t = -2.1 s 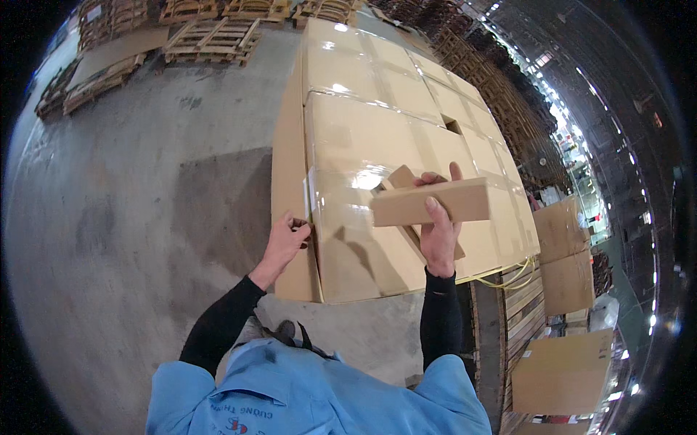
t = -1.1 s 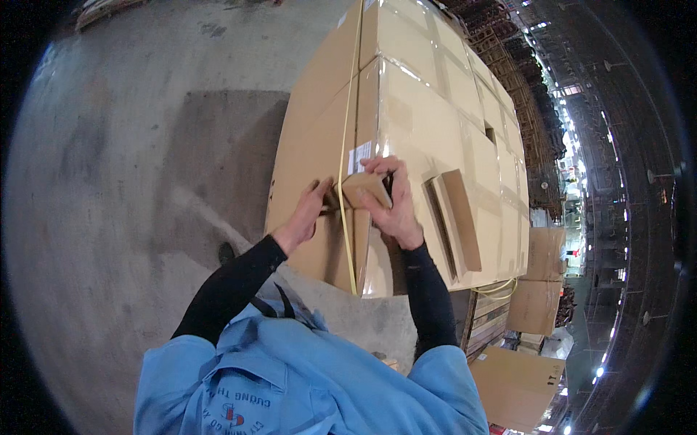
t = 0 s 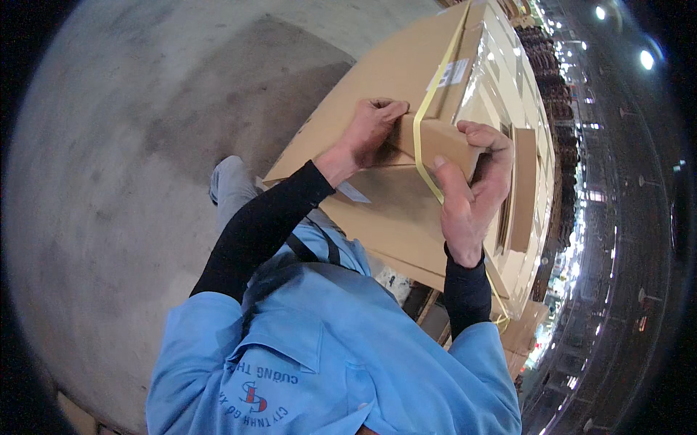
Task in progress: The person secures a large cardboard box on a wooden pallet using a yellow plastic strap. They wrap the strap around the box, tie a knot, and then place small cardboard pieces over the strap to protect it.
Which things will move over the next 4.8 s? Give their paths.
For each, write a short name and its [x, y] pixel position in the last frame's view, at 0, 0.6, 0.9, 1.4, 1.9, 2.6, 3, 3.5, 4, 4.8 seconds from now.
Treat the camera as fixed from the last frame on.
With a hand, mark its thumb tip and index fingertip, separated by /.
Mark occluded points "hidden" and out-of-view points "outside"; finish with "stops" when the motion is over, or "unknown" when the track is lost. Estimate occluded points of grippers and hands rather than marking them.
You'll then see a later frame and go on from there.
cardboard corner protector: [436, 147] [427, 153] [429, 172] [421, 188] [437, 194] [411, 200] [423, 187] [416, 199] [425, 202] [404, 220]
cardboard corner protector: [504, 196] [504, 196] [504, 196] [504, 196] [504, 196] [504, 196] [504, 196] [504, 196] [504, 196] [495, 184]
left hand: [408, 103]/[411, 115] [376, 120]/[382, 138] [378, 141]/[380, 165] [369, 175]/[366, 197] [426, 210]/[418, 175] [399, 216]/[391, 182] unknown
right hand: [445, 164]/[468, 140] [444, 172]/[469, 148] [449, 182]/[473, 159] [445, 204]/[466, 191] [449, 205]/[469, 192] [432, 215]/[444, 199] [434, 211]/[474, 211] [499, 207]/[489, 184] [448, 210]/[451, 211] [497, 204]/[528, 199]

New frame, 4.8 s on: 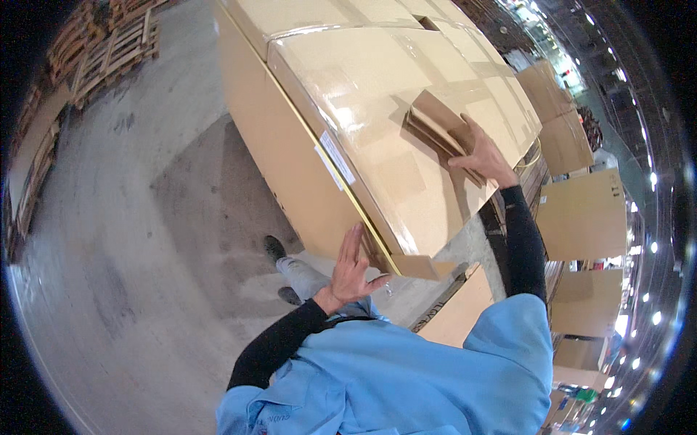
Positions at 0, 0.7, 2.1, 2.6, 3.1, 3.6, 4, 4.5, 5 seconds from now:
cardboard corner protector: [446, 128] [299, 21] outside outside outside outside outside outside outside
cardboard corner protector: [440, 135] [307, 21] outside stops
cardboard corner protector: [436, 142] [313, 19] outside stops
yellow plastic strap: [354, 201] [354, 201] [354, 201] [255, 20] [254, 19] [225, 14] [223, 10] [249, 1] [256, 18]
left hand: [389, 275]/[370, 243] [221, 157]/[216, 149] outside [257, 5]/[254, 9] [249, 7]/[258, 11] [223, 1]/[229, 6] outside outside outside/[259, 7]
right hand: [453, 160]/[468, 115] [309, 11]/[294, 34] outside outside outside outside outside outside outside

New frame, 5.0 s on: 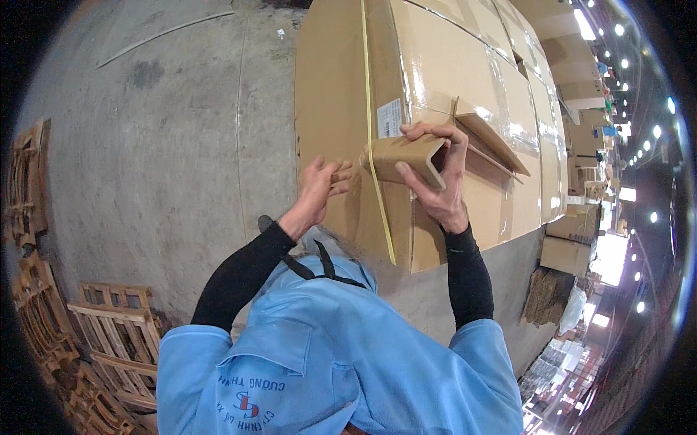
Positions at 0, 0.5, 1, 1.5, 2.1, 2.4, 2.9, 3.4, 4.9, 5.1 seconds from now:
cardboard corner protector: [403, 161] [396, 217] [405, 259] [419, 264] [410, 268] [411, 263] [451, 272] stops
cardboard corner protector: [493, 141] [493, 141] [493, 141] [493, 141] [493, 141] [493, 141] [487, 135] [462, 19] outside outside
cardboard corner protector: [488, 157] [488, 157] [488, 157] [488, 157] [488, 157] [488, 157] [471, 144] [461, 31] outside outside
left hand: [344, 159]/[332, 155] [369, 177]/[378, 179] [351, 201]/[361, 202] [371, 249]/[372, 257] [354, 245]/[366, 241] [334, 246]/[346, 243] [275, 204]/[284, 210] [211, 112]/[223, 119] outside outside
right hand: [400, 165]/[432, 126] [396, 227]/[415, 194] [410, 259]/[432, 244] [429, 265]/[424, 250] [422, 284]/[422, 232] [405, 277]/[417, 233] [480, 156]/[504, 129] [464, 10]/[474, 14] outside outside

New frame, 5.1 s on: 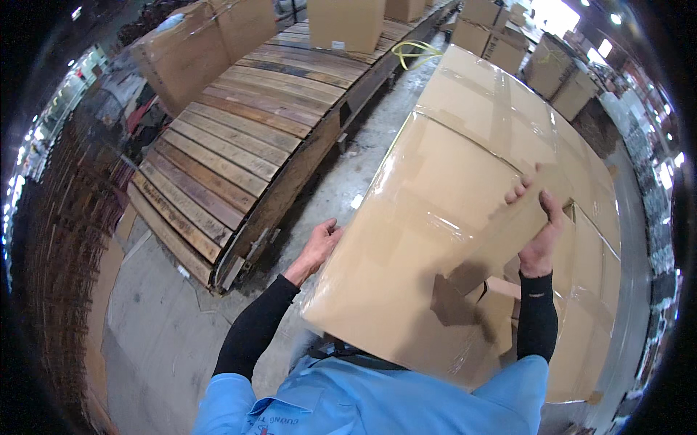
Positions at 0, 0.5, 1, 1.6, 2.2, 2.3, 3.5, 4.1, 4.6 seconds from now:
cardboard corner protector: [503, 234] [407, 166] [362, 182] [380, 213] [339, 273] [340, 274] [315, 229] [337, 230] [337, 230]
cardboard corner protector: [502, 289] [502, 289] [502, 289] [502, 289] [502, 289] [502, 289] [502, 289] [502, 289] [540, 267]
yellow plastic strap: [414, 52] [356, 206] [352, 207] [434, 208] stops
left hand: [346, 228]/[341, 234] [361, 227]/[364, 209] [363, 224]/[363, 206] [375, 214]/[379, 224] [330, 244]/[334, 254] [328, 248]/[332, 258] [305, 243]/[308, 253] [337, 214]/[335, 221] [306, 187]/[305, 193]
right hand: [545, 196]/[535, 168] [425, 164]/[483, 141] [360, 197]/[390, 164] [366, 202]/[378, 179] [335, 296]/[337, 285] [337, 296]/[339, 284] [303, 256]/[322, 229] [331, 233]/[358, 217] [536, 244]/[553, 264]

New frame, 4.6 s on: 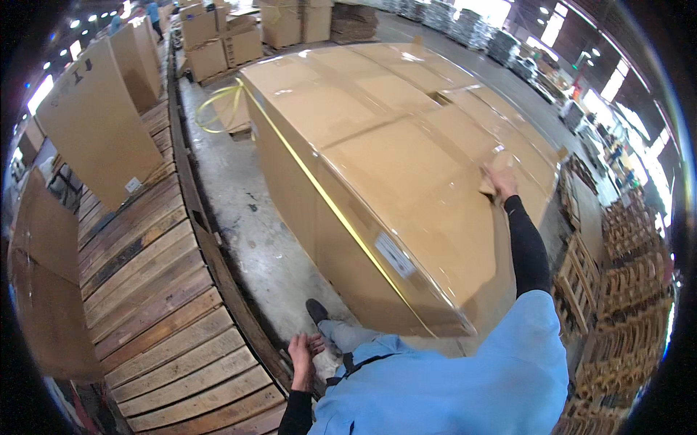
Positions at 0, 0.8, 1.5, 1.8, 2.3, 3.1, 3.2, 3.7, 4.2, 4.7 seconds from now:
cardboard corner protector: [495, 174] [347, 83] [252, 61] [277, 45] [281, 38] [267, 32] [268, 33] [271, 43] [265, 78] [250, 79]
yellow plastic strap: [332, 207] [332, 207] [332, 207] [332, 207] [256, 39] [260, 46] [261, 44] [261, 49] [230, 68] [230, 68]
left hand: [302, 333]/[305, 335] [203, 181]/[204, 186] [244, 67]/[248, 66] [267, 54]/[270, 63] [289, 80]/[287, 85] [289, 85]/[297, 87] [289, 84]/[296, 87] [289, 83]/[293, 88] [282, 96]/[288, 101] [265, 101]/[264, 107]
right hand: [483, 167]/[498, 162] [349, 90]/[359, 69] [268, 49]/[279, 50] [291, 18]/[314, 19] [281, 16]/[302, 11] [273, 39]/[282, 26] [275, 39]/[283, 27] [276, 52]/[281, 44] [258, 67]/[264, 56] [241, 73]/[246, 60]

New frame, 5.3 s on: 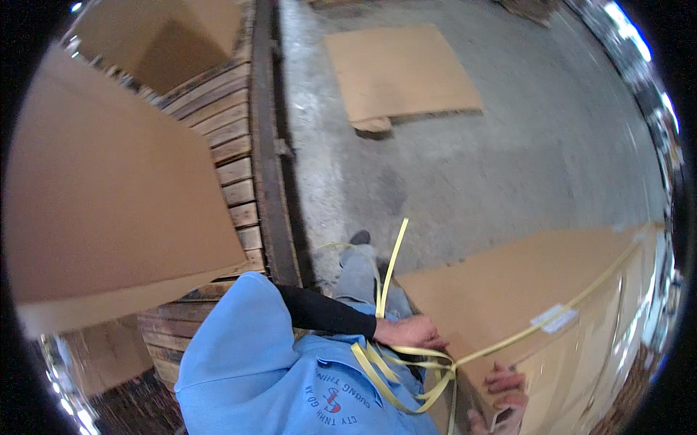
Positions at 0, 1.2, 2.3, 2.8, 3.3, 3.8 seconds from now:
cardboard corner protector: [477, 397] hidden [463, 351] [463, 351] [463, 351] hidden
left hand: [443, 343]/[427, 344] [61, 312]/[47, 328] [469, 406]/[491, 396] [435, 358]/[456, 370] [403, 398]/[394, 430] unknown
right hand: [467, 431]/[500, 398] [300, 85]/[292, 73] [235, 289]/[240, 307] [319, 272]/[317, 284] [215, 181]/[215, 183] [115, 64]/[113, 73]

